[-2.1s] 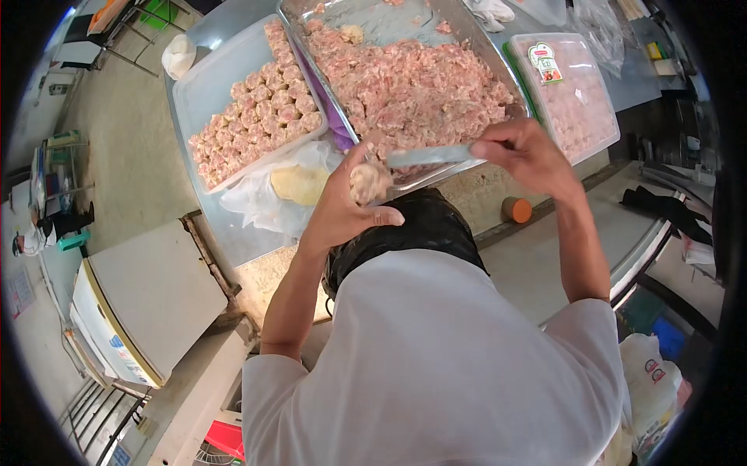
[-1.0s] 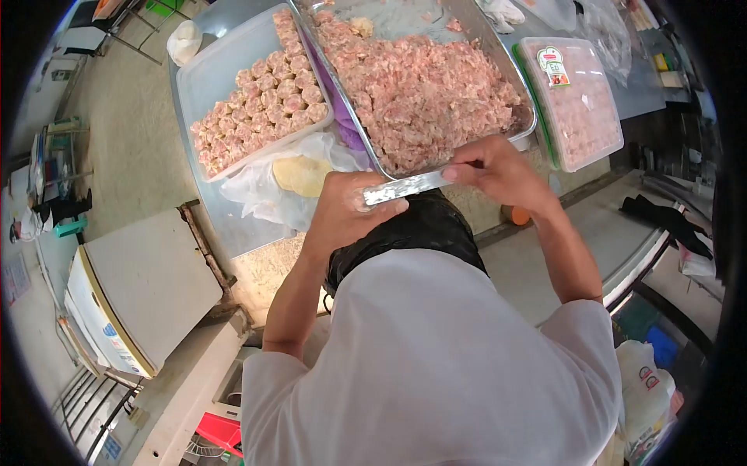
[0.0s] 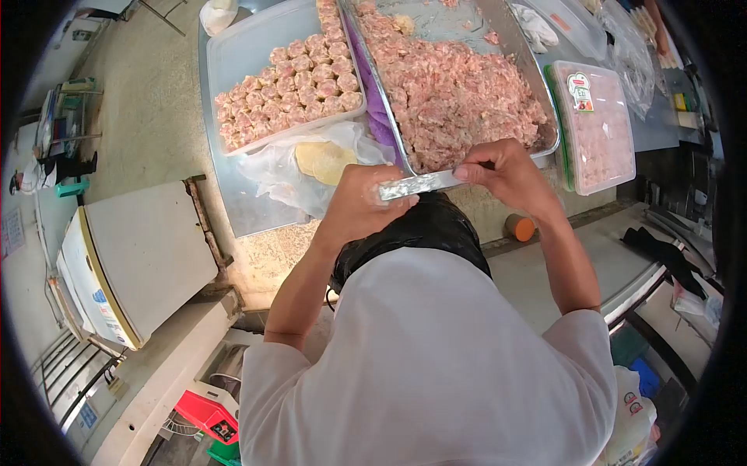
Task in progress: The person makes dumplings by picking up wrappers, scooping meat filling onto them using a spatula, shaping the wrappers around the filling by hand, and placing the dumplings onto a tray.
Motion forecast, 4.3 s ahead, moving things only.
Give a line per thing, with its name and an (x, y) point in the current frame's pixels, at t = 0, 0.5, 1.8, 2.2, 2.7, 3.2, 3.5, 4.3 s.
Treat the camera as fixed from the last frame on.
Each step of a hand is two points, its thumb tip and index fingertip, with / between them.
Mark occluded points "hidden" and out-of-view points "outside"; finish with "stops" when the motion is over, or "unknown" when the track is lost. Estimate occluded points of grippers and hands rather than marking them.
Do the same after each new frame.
metal spatula: (426, 183) (425, 153) (419, 178) (428, 180) (430, 184) (340, 163) (322, 135) (462, 175)
meat dumpling in yellow wrapper: (383, 192) (356, 171) (249, 63) (258, 60) hidden hidden hidden hidden
meat dumpling in yellow wrapper: hidden hidden hidden hidden hidden (327, 160) (320, 164) (307, 162)
left hand: (414, 199)/(403, 191) (389, 198)/(375, 158) (253, 73)/(264, 54) (261, 59)/(271, 41) (347, 171)/(345, 157) (321, 165)/(325, 159) (311, 167)/(315, 161) (295, 159)/(298, 137)
right hand: (462, 174)/(467, 173) (456, 146)/(469, 159) (451, 184)/(454, 203) (454, 191)/(456, 203) (445, 215)/(447, 205) (330, 171)/(334, 167) (325, 166)/(327, 168) (500, 199)/(484, 180)

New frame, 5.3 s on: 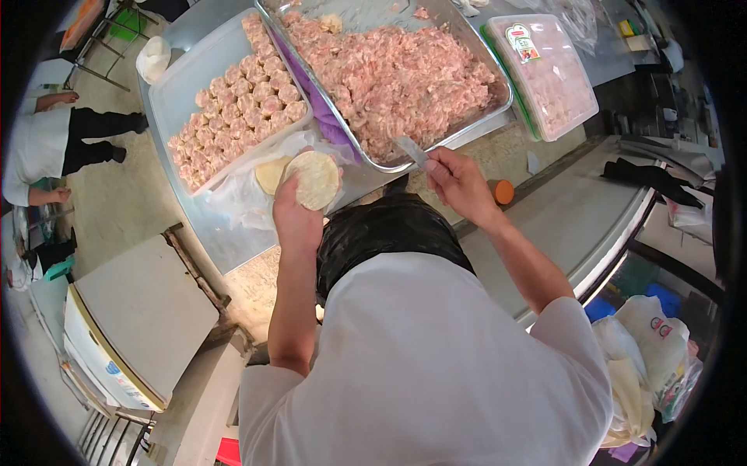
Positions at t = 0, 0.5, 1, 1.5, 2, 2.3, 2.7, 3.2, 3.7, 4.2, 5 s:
metal spatula: (417, 154) (392, 148) (424, 147) (415, 153) (385, 142) (415, 143) (420, 152) (419, 161) (393, 213) (290, 295) (249, 359)
meat dumpling in yellow wrapper: (312, 179) (345, 133) (299, 169) (312, 162) (328, 134) (292, 148) (299, 186) (353, 193) (359, 191) (261, 277) (236, 357)
left hand: (295, 172)/(312, 150) (314, 123)/(341, 109) (267, 160)/(292, 144) (276, 159)/(303, 137) (292, 126)/(320, 112) (258, 143)/(278, 128) (268, 173)/(289, 164) (322, 182)/(344, 172) (328, 178)/(354, 171) (232, 268)/(245, 266) (254, 376)/(248, 356)
right hand: (429, 167)/(427, 176) (436, 178)/(425, 155) (470, 154)/(452, 148) (445, 161)/(441, 168) (429, 170)/(418, 146) (459, 161)/(448, 145) (469, 158)/(460, 157) (449, 164)/(453, 160) (427, 226)/(417, 214) (329, 308)/(306, 296) (263, 356)/(267, 348)

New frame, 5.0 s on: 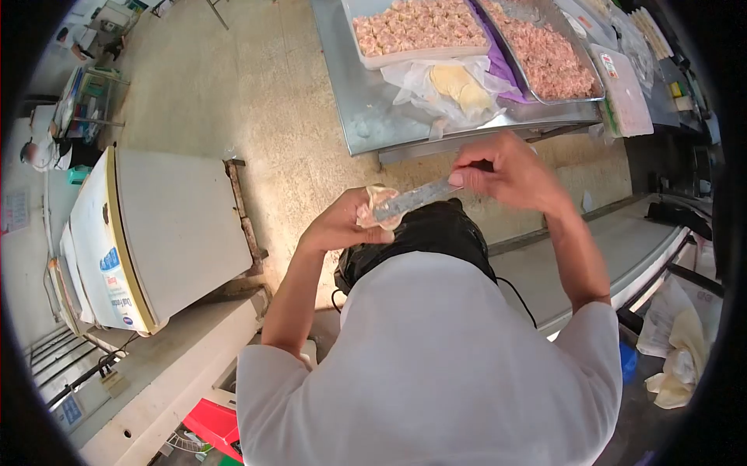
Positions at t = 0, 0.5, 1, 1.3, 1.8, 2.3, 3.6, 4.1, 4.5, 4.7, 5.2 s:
metal spatula: (420, 196) (414, 196) (424, 174) (417, 189) (445, 169) (424, 188) (439, 167) (462, 108) (503, 91) (494, 95) (505, 88)
meat dumpling in yellow wrapper: (379, 209) (368, 219) (373, 199) (381, 201) (385, 181) (387, 192) (397, 175) (423, 115) (390, 7) (379, 2) (380, 7)
left hand: (394, 241)/(395, 212) (396, 236)/(383, 226) (404, 222)/(392, 190) (413, 210)/(396, 204) (425, 208)/(412, 166) (418, 203)/(407, 198) (425, 188)/(411, 177) (452, 130)/(439, 112) (391, 17)/(393, 3) (374, 7)/outside (377, 9)/(386, 0)
right hand: (458, 180)/(463, 174) (445, 183)/(463, 178) (455, 164)/(480, 167) (453, 174)/(472, 176) (481, 167)/(504, 172) (461, 178)/(477, 184) (474, 156)/(493, 162) (494, 105)/(509, 121) (528, 91)/(535, 106) (520, 93)/(529, 107) (528, 88)/(539, 102)

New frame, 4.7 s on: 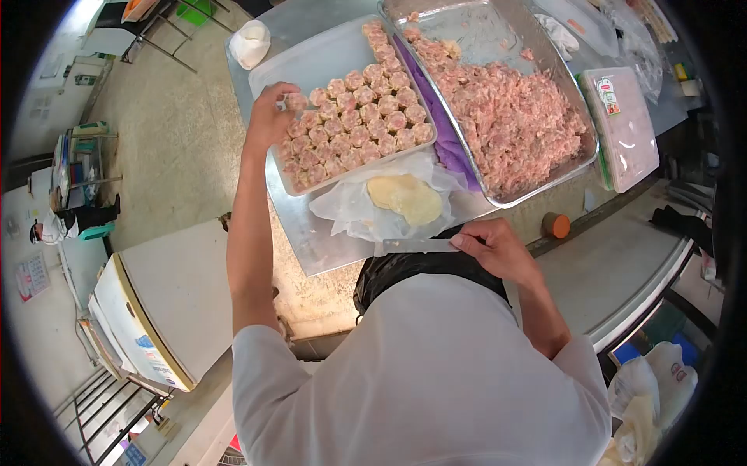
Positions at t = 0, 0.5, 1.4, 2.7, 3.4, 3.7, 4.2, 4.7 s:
metal spatula: (423, 246) (439, 228) (531, 185) (513, 180) (499, 212) (530, 197) (527, 197) (519, 207)
meat dumpling in yellow wrapper: hidden hidden hidden (426, 220) (462, 187) (425, 198) (453, 218) (479, 215)
left hand: (290, 111)/(298, 87) (295, 110)/(304, 89) (387, 189)/(386, 180) (424, 230)/(416, 220) (435, 181)/(458, 161) (394, 193)/(418, 172) (427, 206)/(452, 196) (460, 201)/(481, 193)
right hand: (455, 239)/(467, 247) (471, 220)/(488, 228) (556, 219)/(549, 198) (528, 195)/(520, 195) (523, 234)/(519, 214) (558, 215)/(548, 202) (555, 203)/(552, 200) (538, 225)/(532, 233)

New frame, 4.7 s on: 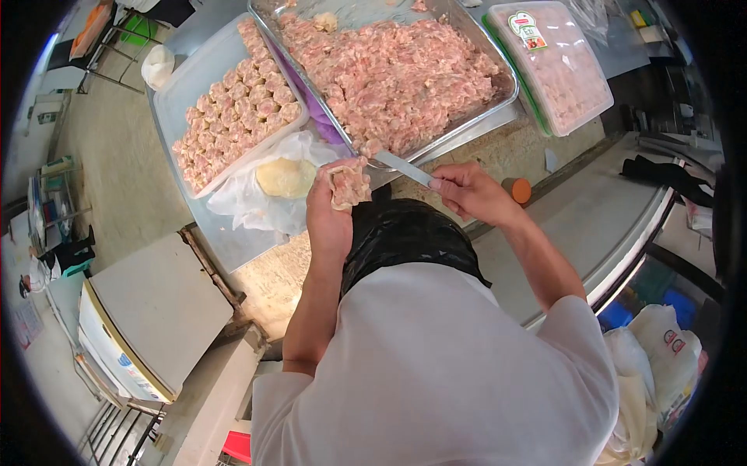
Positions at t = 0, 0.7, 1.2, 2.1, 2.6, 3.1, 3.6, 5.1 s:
metal spatula: (406, 168) (372, 170) (406, 186) (447, 87) (463, 89) (437, 133) (397, 176) (353, 178)
meat dumpling in yellow wrapper: (348, 184) (333, 158) (362, 209) (354, 129) (360, 141) (356, 150) (345, 187) (312, 207)
left hand: (321, 173)/(348, 160) (292, 153)/(313, 137) (393, 235)/(387, 197) (378, 134)/(359, 114) (398, 160)/(377, 139) (395, 178)/(372, 127) (388, 194)/(374, 188) (346, 210)/(327, 207)
right hand: (434, 185)/(431, 196) (414, 189)/(402, 172) (440, 168)/(450, 163) (479, 111)/(486, 123) (492, 101)/(498, 110) (483, 131)/(495, 137) (437, 161)/(453, 158) (388, 157)/(406, 153)

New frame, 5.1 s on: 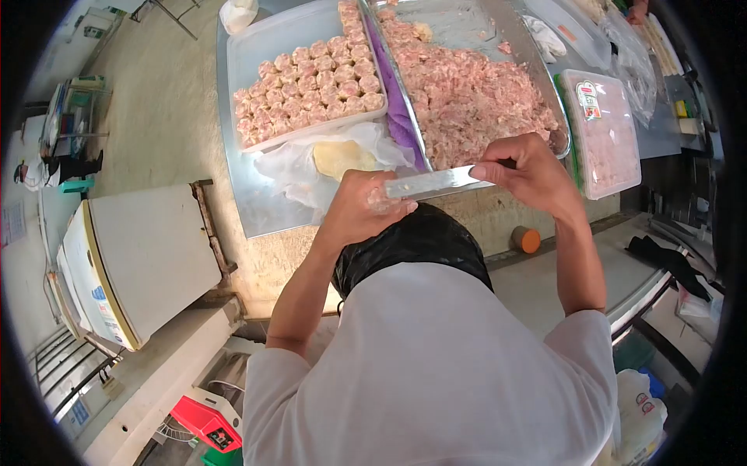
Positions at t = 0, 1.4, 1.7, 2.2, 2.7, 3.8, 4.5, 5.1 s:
metal spatula: (435, 181) (351, 190) (354, 191) (377, 192) (453, 166) (439, 171) (499, 168) (497, 161)
meat dumpling in yellow wrapper: (383, 196) (251, 74) (252, 74) hidden hidden hidden hidden hidden
round yellow dumpling wrapper: hidden hidden hidden hidden hidden (310, 147) (353, 183) (359, 180)
left hand: (415, 208)/(397, 200) (242, 82)/(256, 65) (248, 78)/(257, 66) (278, 51)/(288, 42) (360, 162)/(362, 155) (285, 144)/(296, 138) (339, 173)/(347, 152) (349, 173)/(360, 153)
right hand: (474, 172)/(486, 174) (368, 186)/(378, 195) (374, 187)/(383, 198) (406, 207)/(413, 213) (467, 201)/(466, 211) (463, 201)/(466, 208) (531, 186)/(520, 172) (534, 186)/(524, 175)

